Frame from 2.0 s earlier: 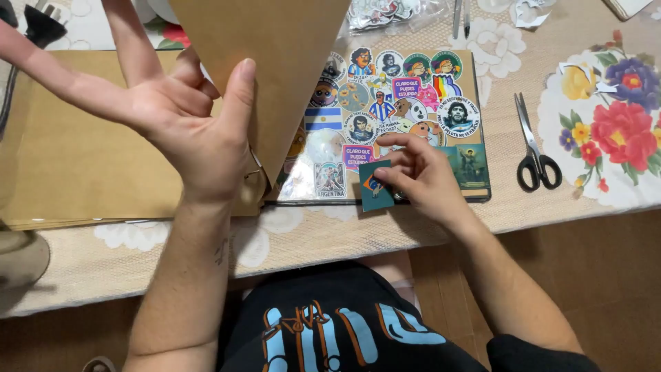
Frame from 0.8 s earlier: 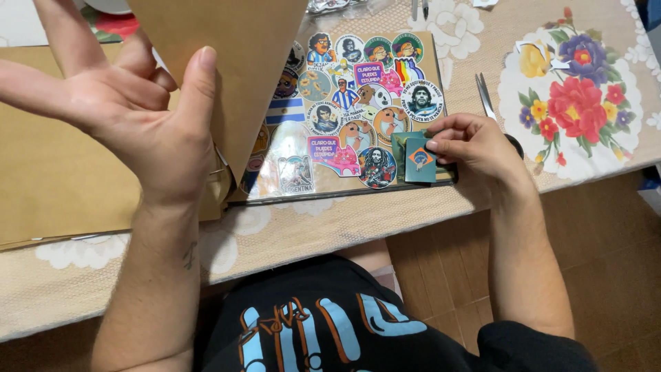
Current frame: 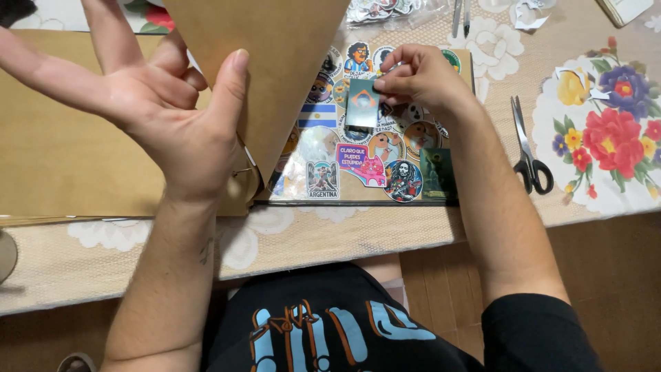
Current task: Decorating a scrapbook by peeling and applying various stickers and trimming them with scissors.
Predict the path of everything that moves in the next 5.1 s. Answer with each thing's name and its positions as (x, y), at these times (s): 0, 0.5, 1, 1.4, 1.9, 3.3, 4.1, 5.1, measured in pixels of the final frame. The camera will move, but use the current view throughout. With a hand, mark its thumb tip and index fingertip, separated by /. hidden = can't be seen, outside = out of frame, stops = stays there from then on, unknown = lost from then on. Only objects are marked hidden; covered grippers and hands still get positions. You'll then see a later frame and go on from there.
green Brazil flag sticker: (362, 102) (353, 111) (641, 92) (485, 96) (477, 114) (470, 120) (460, 136) (451, 131)
green Brazil flag sticker: hidden hidden (433, 108) (370, 100) (277, 87) (314, 108) (314, 110) (325, 114)
kraft scrapbook page with stickers: (274, 67) (275, 68) (363, 121) stops
left hand: (235, 41)/(9, 49) (231, 38)/(5, 54) (432, 221)/(419, 113) (310, 141)/(237, 69) (295, 150)/(247, 118) (308, 172)/(312, 141) (304, 173)/(311, 143) (317, 176)/(317, 146)
right hand: (376, 84)/(383, 74) (366, 91)/(368, 83) outside (505, 99)/(520, 86) (490, 105)/(489, 95) (478, 109)/(482, 87) (470, 124)/(473, 103) (452, 127)/(467, 91)

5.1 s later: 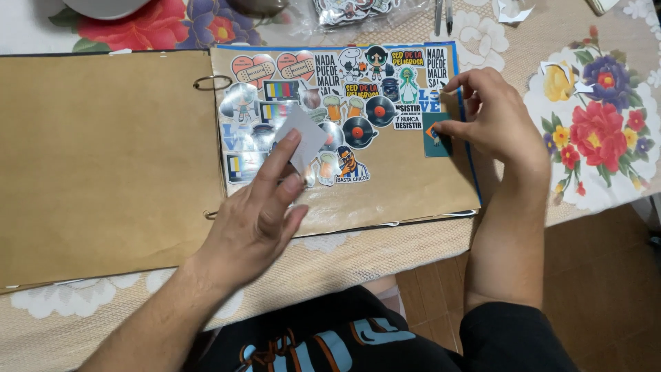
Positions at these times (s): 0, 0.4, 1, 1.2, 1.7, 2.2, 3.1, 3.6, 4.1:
green Brazil flag sticker: (303, 138) (347, 193) (365, 207) (432, 181) (479, 169) (469, 176) (465, 177) stops
left hand: (300, 201)/(297, 185) (327, 250)/(290, 134) (320, 260)/(310, 147) (329, 255)/(298, 144) (437, 210)/(459, 194) (439, 205)/(470, 189) (432, 200)/(476, 181) (434, 202)/(477, 180) (429, 203)/(469, 175)
right hand: (437, 131)/(450, 93) (349, 187)/(346, 183) (373, 198)/(370, 199) (449, 179)/(444, 187) (490, 170)/(501, 157) (468, 180)/(481, 163) (459, 177)/(475, 161) (459, 177)/(477, 162) (470, 142)/(479, 120)

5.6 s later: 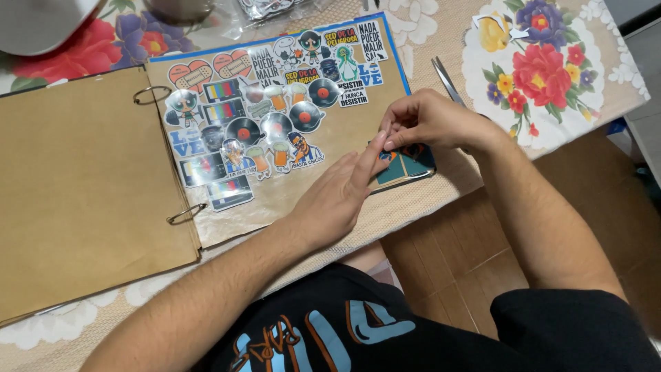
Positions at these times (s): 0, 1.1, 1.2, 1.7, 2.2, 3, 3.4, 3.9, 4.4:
green Brazil flag sticker: (388, 163) (389, 159) (390, 162) (386, 158) (386, 159) (372, 173) (365, 181) stops
small piece of clear tape: (370, 136) (387, 128) (381, 122) (371, 113) (372, 114) hidden hidden hidden hidden
left hand: (368, 188)/(380, 136) (365, 189)/(381, 137) (365, 187)/(377, 131) (366, 187)/(366, 124) (365, 187)/(368, 122) (327, 209)/(319, 191) outside outside outside
right hand: (381, 152)/(384, 140) (396, 179)/(400, 161) (394, 180)/(394, 160) (396, 179)/(397, 165) (391, 183)/(396, 164) (368, 167)/(364, 147) (241, 213)/(218, 193) (155, 226)/(125, 214) (155, 218)/(132, 200)

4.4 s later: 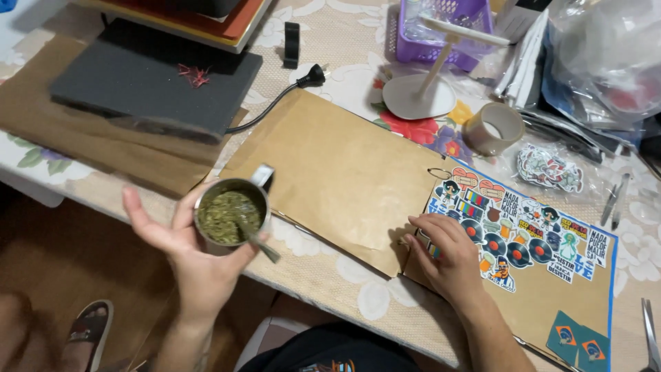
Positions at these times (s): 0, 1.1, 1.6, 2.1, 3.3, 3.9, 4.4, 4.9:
metal mate cup with straw: (232, 215) hidden outside outside (600, 341) (178, 174) (47, 130) hidden
small piece of clear tape: hidden (499, 229) (524, 227) (508, 195) (453, 199) hidden hidden hidden
left hand: (264, 229)/(129, 191) outside/(471, 241) outside/(505, 251) (556, 354)/(470, 220) (515, 348)/(429, 223) (202, 199)/outside (72, 126)/(41, 121) (281, 183)/(275, 179)
right hand: (408, 238)/(411, 220) (420, 240)/(425, 205) (406, 238)/(431, 201) (417, 235)/(426, 202) (415, 240)/(438, 202) (414, 239)/(436, 201) (414, 239)/(437, 202) (534, 260)/(580, 240)

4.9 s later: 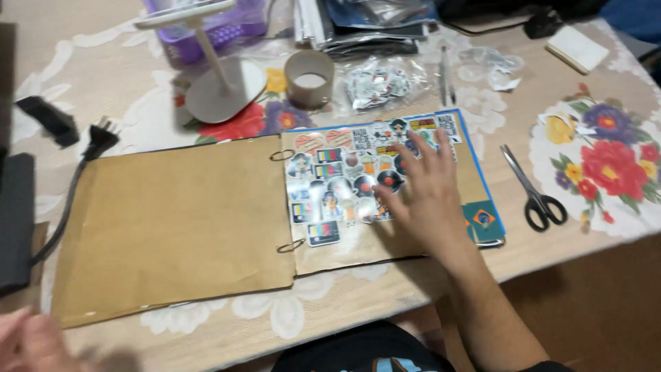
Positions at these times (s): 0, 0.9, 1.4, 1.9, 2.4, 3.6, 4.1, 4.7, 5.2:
small piece of clear tape: hidden (392, 206) (370, 201) (335, 201) (334, 196) (334, 203) (338, 199) (325, 192) (315, 193)
left hand: (84, 296)/(73, 297) (380, 217)/(386, 206) (364, 209)/(363, 205) (325, 213)/(315, 211) (318, 209)/(310, 194) (305, 221)/(312, 215) (322, 210)/(323, 217) (293, 218)/(305, 206) (304, 198)/(272, 146)
right hand: (379, 187)/(399, 146) (534, 215)/(533, 214) (461, 180)/(469, 156) (351, 208)/(355, 179) (346, 194)/(358, 193) (348, 186)/(357, 187) (352, 188)/(360, 191) (342, 187)/(351, 191) (327, 197)/(336, 189)

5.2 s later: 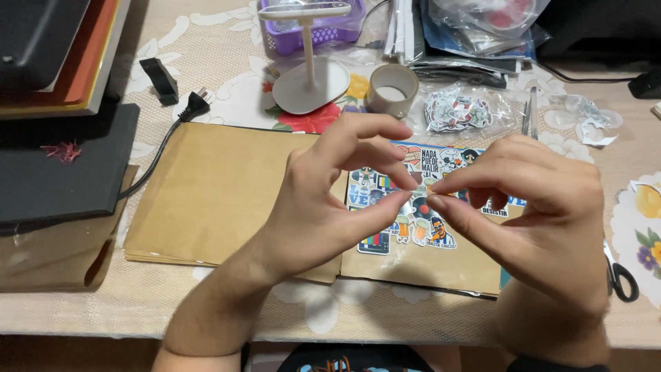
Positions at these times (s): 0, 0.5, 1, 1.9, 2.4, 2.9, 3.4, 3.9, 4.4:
small piece of clear tape: (421, 190) (411, 185) (413, 187) (441, 193) (405, 143) (396, 152) (386, 153) hidden hidden
clear plastic bag of stickers: (458, 111) (458, 111) (458, 111) (458, 111) (458, 111) (458, 111) (458, 111) (471, 98) (388, 178)
left hand: (411, 192)/(405, 137) (400, 185)/(398, 141) (409, 188)/(401, 172) (431, 203)/(437, 183) (399, 167)/(400, 128) (389, 160)/(382, 149) (385, 153)/(377, 142) (371, 123)/(343, 63) (358, 175)/(314, 130)
right hand: (425, 198)/(438, 193) (424, 190)/(422, 186) (433, 184)/(426, 187) (442, 203)/(458, 188) (636, 64)/(625, 52) (499, 110)/(522, 96) (510, 108)/(540, 92) (501, 49)/(512, 38) (507, 97)/(536, 64)

